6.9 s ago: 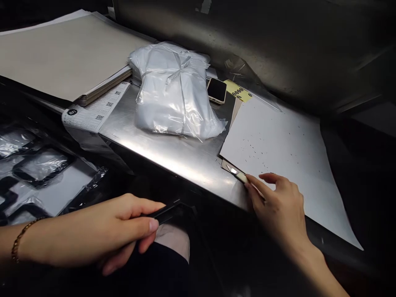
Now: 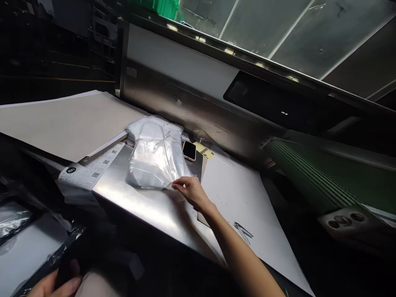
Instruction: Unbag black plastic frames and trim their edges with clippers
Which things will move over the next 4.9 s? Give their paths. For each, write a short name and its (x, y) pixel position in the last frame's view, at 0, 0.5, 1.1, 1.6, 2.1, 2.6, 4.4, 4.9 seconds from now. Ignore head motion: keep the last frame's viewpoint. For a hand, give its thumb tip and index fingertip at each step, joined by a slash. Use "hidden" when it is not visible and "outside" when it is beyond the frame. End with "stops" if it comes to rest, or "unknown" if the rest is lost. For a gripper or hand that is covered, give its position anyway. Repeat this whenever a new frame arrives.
small clear plastic bag: (158, 169) (190, 256) outside outside (145, 294) (144, 278) (83, 290) hidden
right hand: (171, 183)/(173, 185) outside outside (180, 285)/outside outside outside unknown

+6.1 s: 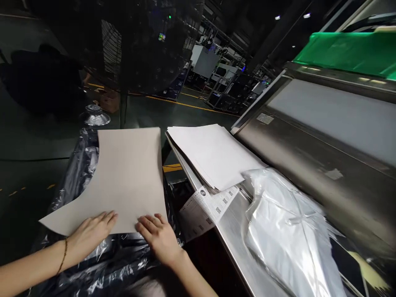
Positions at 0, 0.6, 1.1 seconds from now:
large beige and white paper sheet: (124, 183) (99, 180) (122, 187)
left hand: (95, 222)/(117, 214) (104, 191)/(127, 175) (128, 171)/(134, 121)
right hand: (141, 231)/(136, 224) (173, 194)/(165, 188) (193, 109)/(195, 110)

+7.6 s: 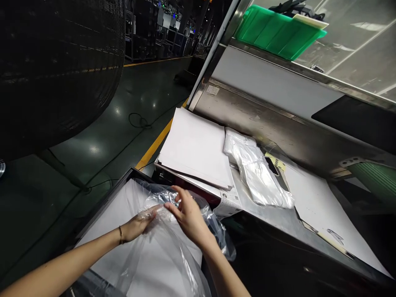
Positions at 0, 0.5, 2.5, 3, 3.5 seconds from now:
large clear plastic crate liner: (167, 235) (166, 254) (183, 226) (158, 239) (166, 243)
left hand: (158, 211)/(162, 206) (161, 241)/(156, 240) unknown
right hand: (161, 203)/(163, 196) (138, 278)/(139, 270) (181, 236)/(182, 234) unknown

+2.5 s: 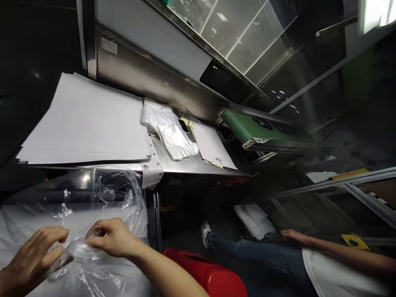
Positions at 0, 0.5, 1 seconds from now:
large clear plastic crate liner: (87, 231) (81, 256) (84, 257)

